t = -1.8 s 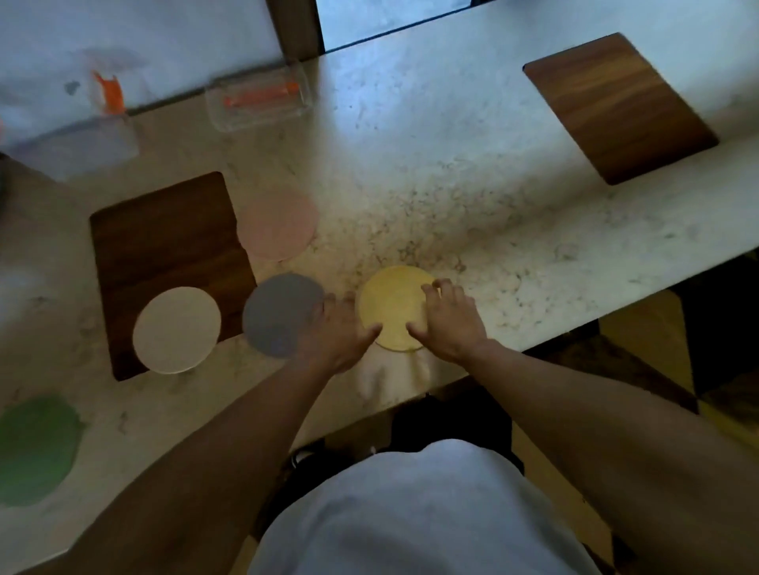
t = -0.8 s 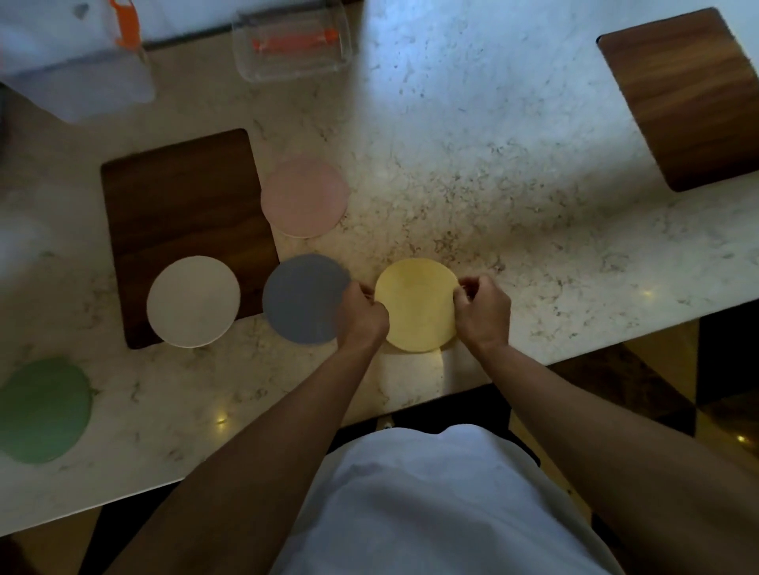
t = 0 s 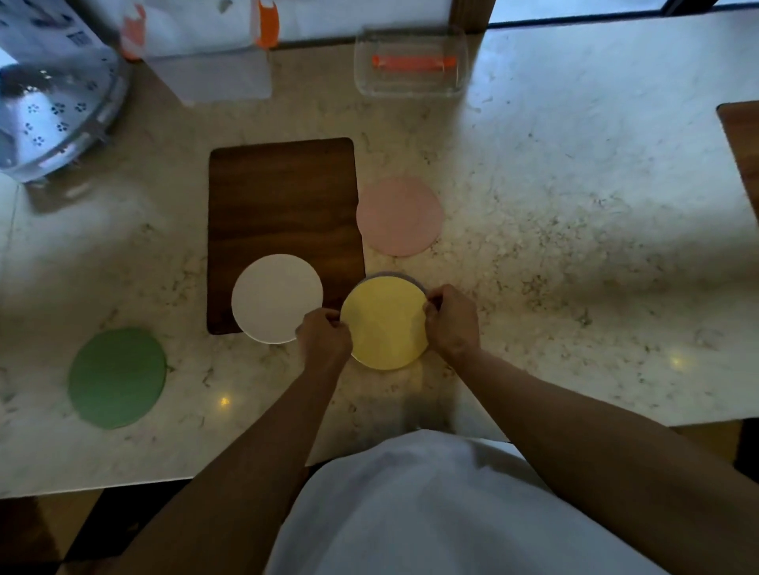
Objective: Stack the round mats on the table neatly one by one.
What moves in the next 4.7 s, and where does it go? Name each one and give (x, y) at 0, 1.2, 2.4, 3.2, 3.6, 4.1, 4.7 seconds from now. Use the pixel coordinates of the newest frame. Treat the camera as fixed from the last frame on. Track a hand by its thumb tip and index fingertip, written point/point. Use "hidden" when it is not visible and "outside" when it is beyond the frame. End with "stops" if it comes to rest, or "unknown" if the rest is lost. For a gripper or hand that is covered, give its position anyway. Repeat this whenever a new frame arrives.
yellow round mat: (385, 322) (388, 316) (403, 235) (399, 211) stops
left hand: (342, 324)/(338, 315) (346, 315)/(346, 320) (365, 236)/(361, 227) (358, 208)/(358, 200) (358, 207)/(357, 199) (365, 205)/(352, 206) (367, 207)/(353, 201)
right hand: (431, 302)/(430, 296) (432, 296)/(434, 303) (440, 227)/(440, 222) (439, 207)/(439, 199) (442, 202)/(440, 196) (445, 200)/(439, 204) (435, 204)/(433, 203)

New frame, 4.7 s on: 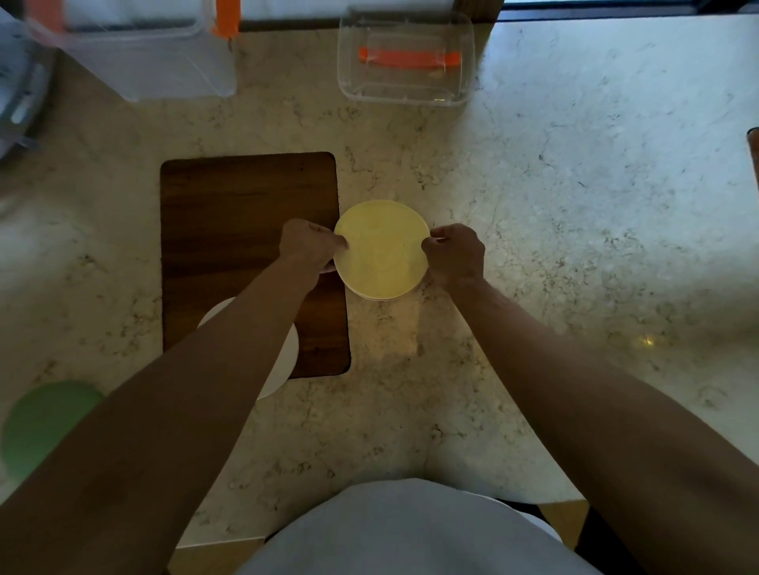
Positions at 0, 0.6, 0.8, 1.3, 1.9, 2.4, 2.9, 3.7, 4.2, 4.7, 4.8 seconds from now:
yellow round mat: (382, 249) (298, 303) (263, 334) (236, 355) (240, 352) (244, 351) (241, 353) (233, 360) (242, 417) (159, 438) (124, 447)
left hand: (349, 244)/(333, 236) (260, 289)/(246, 289) (221, 321)/(209, 323) (190, 355)/(188, 357) (183, 367)/(189, 352) (186, 368)/(196, 352) (182, 372)/(189, 373) (188, 369)/(183, 369) (191, 441)/(191, 433) (91, 463)/(94, 460) (60, 470)/(66, 466)
right hand: (428, 244)/(426, 239) (341, 290)/(339, 280) (308, 319)/(305, 320) (284, 332)/(277, 341) (290, 331)/(287, 327) (299, 327)/(297, 321) (296, 329)/(293, 330) (276, 332)/(278, 355) (282, 378)/(292, 388) (193, 400)/(210, 407) (166, 408)/(177, 420)

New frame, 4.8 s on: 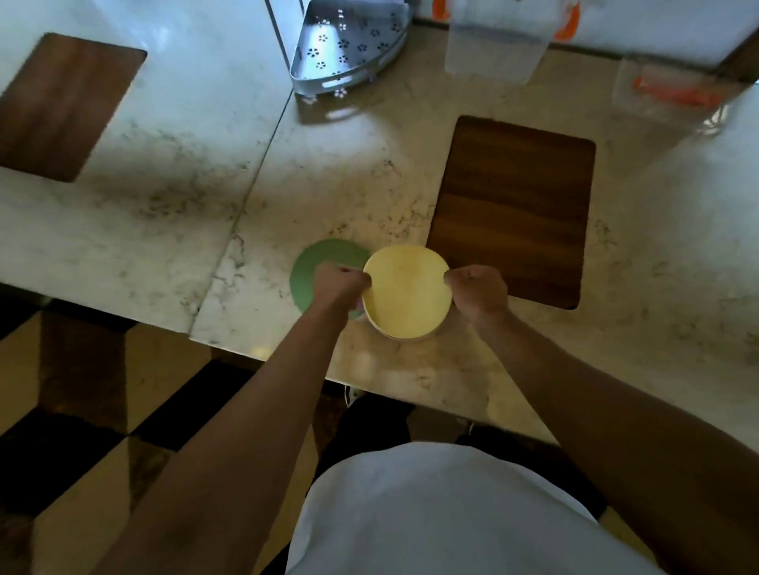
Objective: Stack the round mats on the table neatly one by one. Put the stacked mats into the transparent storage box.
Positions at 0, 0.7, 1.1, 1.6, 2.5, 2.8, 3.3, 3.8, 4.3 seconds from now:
yellow round mat: (407, 292) (320, 273) (324, 273) (325, 274) (325, 273) (327, 272) (345, 269) (446, 235) (506, 118)
left hand: (364, 288)/(366, 288) (282, 274)/(286, 267) (287, 276)/(290, 267) (283, 273)/(296, 266) (298, 265)/(291, 268) (299, 261)/(294, 263) (327, 244)/(320, 249) (420, 212)/(405, 218) (476, 92)/(461, 100)
right hand: (445, 274)/(446, 289) (367, 266)/(369, 268) (370, 268)/(375, 267) (375, 268)/(379, 266) (369, 261)/(372, 276) (371, 259)/(372, 275) (389, 258)/(388, 267) (480, 220)/(479, 225) (541, 114)/(545, 115)

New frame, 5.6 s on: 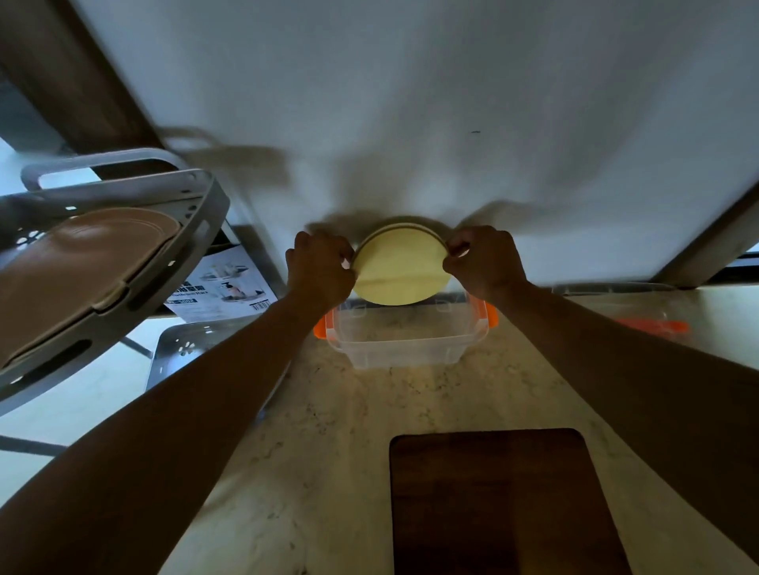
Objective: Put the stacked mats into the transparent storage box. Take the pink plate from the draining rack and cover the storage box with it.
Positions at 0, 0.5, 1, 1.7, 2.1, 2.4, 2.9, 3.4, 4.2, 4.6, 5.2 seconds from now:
yellow round mat: (401, 266) (400, 280) (401, 279) (401, 289) stops
pink plate with hanging tab: (69, 280) (69, 280) (69, 280) (69, 280) (69, 280) (69, 280) (69, 279) (74, 282) (229, 427) outside (452, 424)
left hand: (352, 272)/(353, 261) (351, 282)/(350, 268) (359, 276)/(347, 268) (315, 330)/(300, 294) (164, 437)/(151, 374) outside (52, 321)/(79, 321) outside unknown
right hand: (450, 264)/(444, 252) (444, 275)/(444, 264) (445, 262)/(448, 257) (396, 291)/(402, 285) (255, 368)/(277, 418) (92, 341)/(153, 352) (85, 281)/(98, 326) outside unknown

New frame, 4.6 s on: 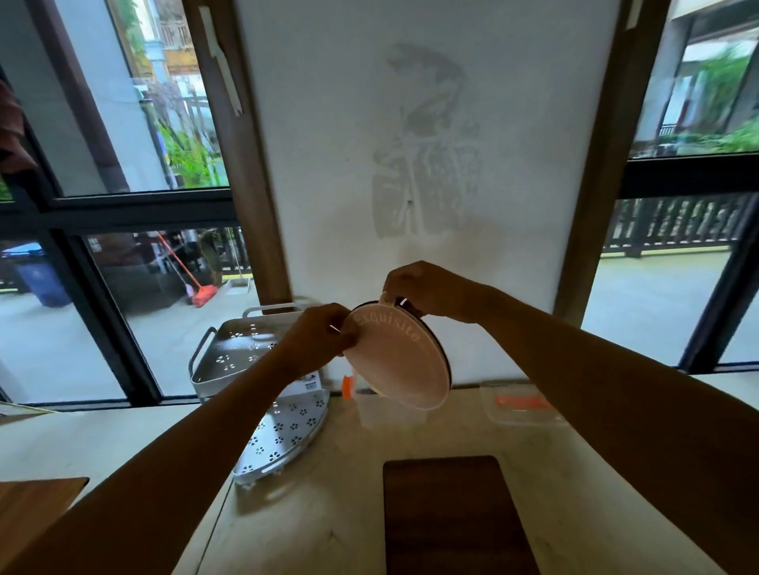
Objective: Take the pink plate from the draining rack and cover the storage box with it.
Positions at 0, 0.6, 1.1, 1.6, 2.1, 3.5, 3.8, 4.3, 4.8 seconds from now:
pink plate with hanging tab: (397, 356) (395, 361) (389, 357) (393, 342) (390, 367) stops
left hand: (357, 333)/(359, 325) (365, 335)/(366, 339) (363, 330)/(360, 338) (367, 326)/(366, 336) (367, 353)/(365, 360) stops
right hand: (390, 292)/(387, 306) (418, 339)/(419, 328) (425, 341)/(428, 341) (422, 336)/(423, 336) (414, 358)/(416, 357) (407, 362)/(411, 360) (407, 363)/(410, 361) (405, 359)/(406, 356) (406, 357)/(408, 355)

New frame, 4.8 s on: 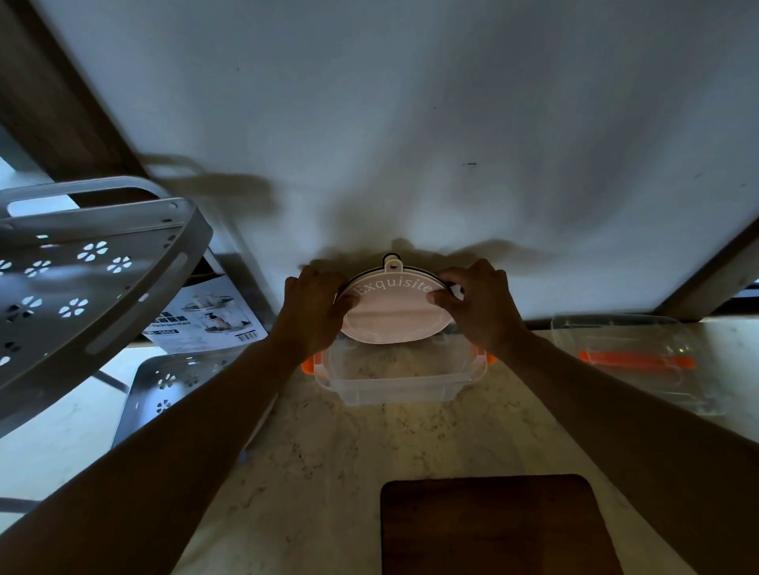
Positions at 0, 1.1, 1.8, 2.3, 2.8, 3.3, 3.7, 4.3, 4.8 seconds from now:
pink plate with hanging tab: (395, 307) (391, 314) (392, 302) (394, 309) (393, 308) (395, 310) (404, 411) stops
left hand: (352, 291)/(346, 291) (352, 297)/(345, 292) (351, 288)/(344, 291) (354, 292)/(348, 291) (356, 289)/(351, 286) (360, 293)/(346, 279) (353, 330)/(320, 294) (352, 430)/(308, 360) (356, 432)/(329, 367)
right hand: (429, 290)/(431, 283) (427, 293)/(430, 284) (428, 289)/(432, 276) (431, 293)/(435, 279) (432, 289)/(437, 277) (429, 304)/(444, 272) (431, 355)/(459, 292) (452, 451)/(481, 334) (448, 399)/(457, 357)

